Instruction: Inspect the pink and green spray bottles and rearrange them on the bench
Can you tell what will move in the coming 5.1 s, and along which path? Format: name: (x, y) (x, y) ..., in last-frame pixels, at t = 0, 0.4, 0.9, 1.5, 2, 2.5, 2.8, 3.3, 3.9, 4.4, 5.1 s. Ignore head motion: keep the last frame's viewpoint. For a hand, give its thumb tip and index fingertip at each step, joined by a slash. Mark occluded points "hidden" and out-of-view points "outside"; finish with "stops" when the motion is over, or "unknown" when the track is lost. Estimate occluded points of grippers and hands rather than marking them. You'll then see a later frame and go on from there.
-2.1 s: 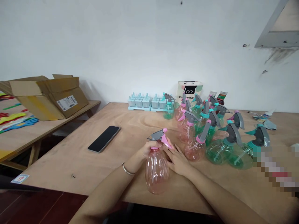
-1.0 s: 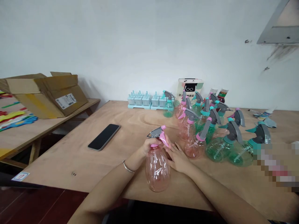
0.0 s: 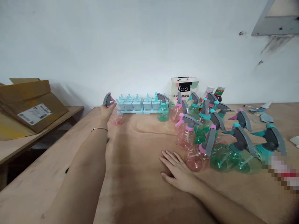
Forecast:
green spray bottle: (163, 111) (163, 111) (164, 111) (156, 118) (144, 202) (146, 203) (149, 203) (148, 205) (148, 212) (149, 213) (102, 128)
left hand: (117, 102)/(113, 100) (110, 116)/(98, 113) (171, 108)/(153, 98) (150, 104)/(143, 99) (146, 160)/(160, 156) (159, 155)/(164, 166) (152, 154)/(159, 163) (151, 159)/(157, 164) (152, 162)/(161, 166) (155, 163)/(161, 168) (95, 112)/(94, 108)

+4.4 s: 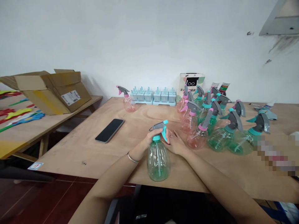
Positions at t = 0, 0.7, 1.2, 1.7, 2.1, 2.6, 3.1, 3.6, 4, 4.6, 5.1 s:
green spray bottle: (158, 157) (120, 111) (124, 109) (124, 107) stops
pink spray bottle: (190, 120) (190, 120) (190, 120) (190, 120) (190, 119) (185, 119) (154, 132) (159, 145) (159, 149) (162, 146) (159, 152)
left hand: (164, 129)/(167, 136) (117, 97)/(116, 94) (121, 96)/(121, 98) (141, 103)/(129, 95) (199, 115)/(185, 101) (192, 116)/(181, 103) (156, 113)/(161, 112) (164, 129)/(170, 129) (165, 131)/(169, 131) (164, 131)/(166, 128) (164, 134)/(168, 133)

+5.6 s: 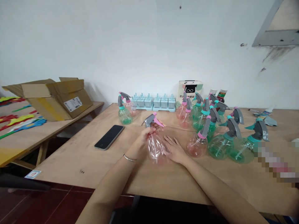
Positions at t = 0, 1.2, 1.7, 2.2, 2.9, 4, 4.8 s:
pink spray bottle: (157, 144) (143, 108) stops
pink spray bottle: (198, 143) (198, 143) (198, 143) (197, 143) hidden hidden (168, 162)
left hand: (156, 128)/(159, 125) (149, 112)/(137, 109) (148, 109)/(134, 108) (213, 146)/(204, 119) unknown

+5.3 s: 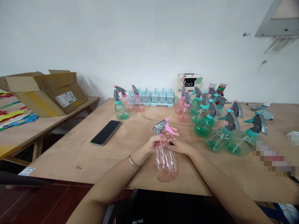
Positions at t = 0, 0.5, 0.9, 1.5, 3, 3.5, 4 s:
pink spray bottle: (165, 158) (146, 126) (138, 116) (137, 108) stops
pink spray bottle: (185, 112) (185, 112) (185, 112) (185, 112) (168, 118) (161, 146) (166, 154)
left hand: (166, 140)/(171, 136) (150, 115)/(147, 110) (145, 117)/(133, 108) (144, 111)/(129, 106) (168, 105)/(165, 102) (164, 129)/(167, 130) (169, 136)/(165, 136)

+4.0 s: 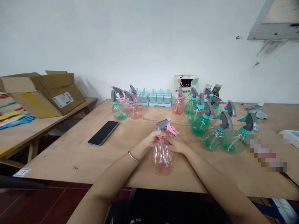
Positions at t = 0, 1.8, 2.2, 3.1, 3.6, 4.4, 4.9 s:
pink spray bottle: (162, 153) (141, 123) (127, 121) (124, 116) stops
pink spray bottle: (178, 105) (178, 105) (178, 105) (178, 105) (178, 105) (168, 115) (154, 146)
left hand: (165, 136)/(162, 136) (142, 111)/(141, 107) (128, 110)/(123, 106) (131, 112)/(116, 107) (183, 102)/(176, 93) (171, 108)/(172, 102) (159, 125)/(164, 119)
right hand: (161, 145)/(159, 138) (161, 144)/(158, 134) (161, 143)/(159, 135) (160, 144)/(159, 135) (160, 144)/(158, 135) (160, 144)/(158, 134) (166, 139)/(166, 130)

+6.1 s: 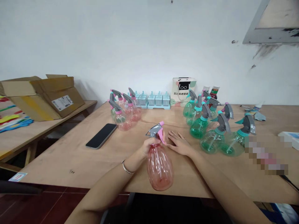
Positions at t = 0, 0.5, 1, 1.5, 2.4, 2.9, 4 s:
pink spray bottle: (159, 164) (162, 158) (160, 147) (114, 131) stops
green spray bottle: (213, 139) (213, 139) (213, 139) (213, 139) (213, 139) (213, 139) (156, 146)
green spray bottle: (235, 141) (235, 141) (235, 141) (235, 141) (235, 141) (235, 141) (175, 136)
left hand: (161, 143)/(163, 141) (159, 136)/(161, 131) (158, 129)/(159, 125) (113, 117)/(109, 112) (140, 118)/(132, 111) (179, 123)/(176, 118) (163, 136)/(159, 123)

